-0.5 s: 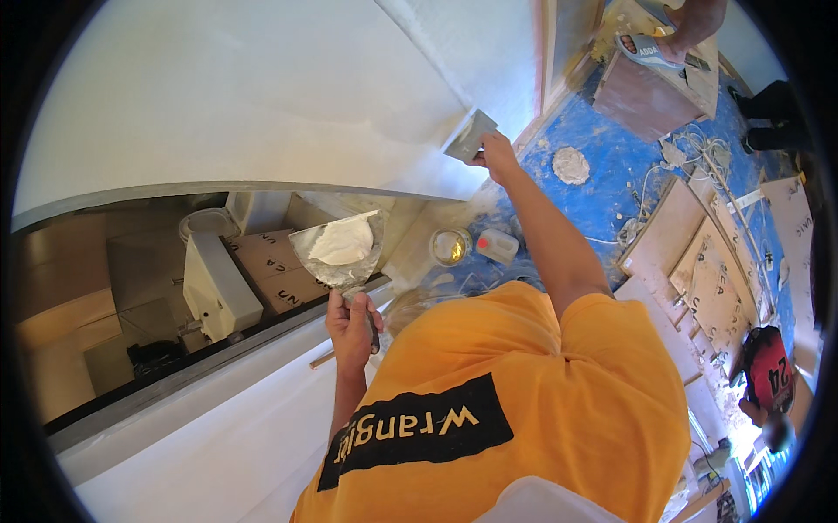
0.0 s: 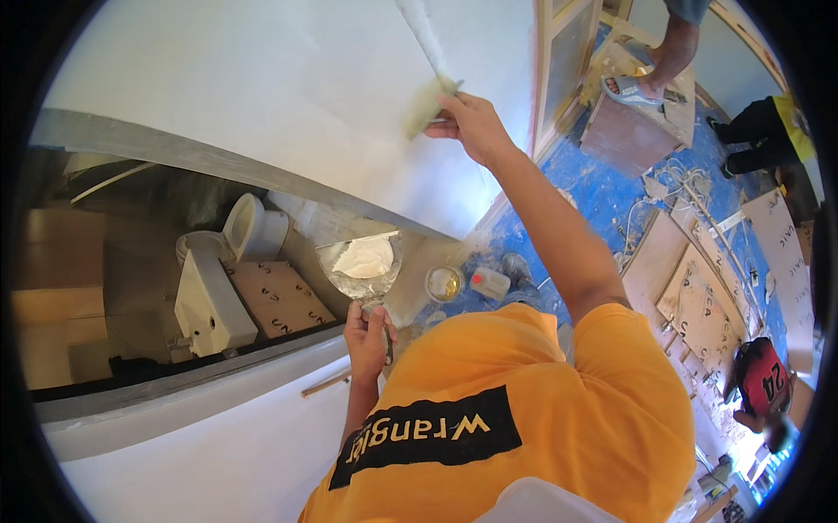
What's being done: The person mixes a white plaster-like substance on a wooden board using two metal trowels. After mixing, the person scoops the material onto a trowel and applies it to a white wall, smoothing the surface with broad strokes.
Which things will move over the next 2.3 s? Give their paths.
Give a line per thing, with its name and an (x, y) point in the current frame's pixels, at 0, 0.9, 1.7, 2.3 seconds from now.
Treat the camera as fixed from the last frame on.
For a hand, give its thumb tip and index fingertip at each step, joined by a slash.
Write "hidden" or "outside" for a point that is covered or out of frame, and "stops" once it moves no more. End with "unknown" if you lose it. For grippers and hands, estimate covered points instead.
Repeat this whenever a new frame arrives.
wide putty knife with handle, loaded with white plaster: (361, 267) (337, 256) (357, 273) (345, 235)
flat rectangular metal scraper: (431, 106) (493, 150) (374, 86) (405, 264)
left hand: (380, 305)/(378, 314) (362, 294)/(364, 297) (376, 310)/(377, 315) (368, 284)/(363, 284)
right hand: (442, 96)/(430, 101) (511, 149)/(501, 142) (414, 67)/(411, 68) (443, 257)/(418, 246)

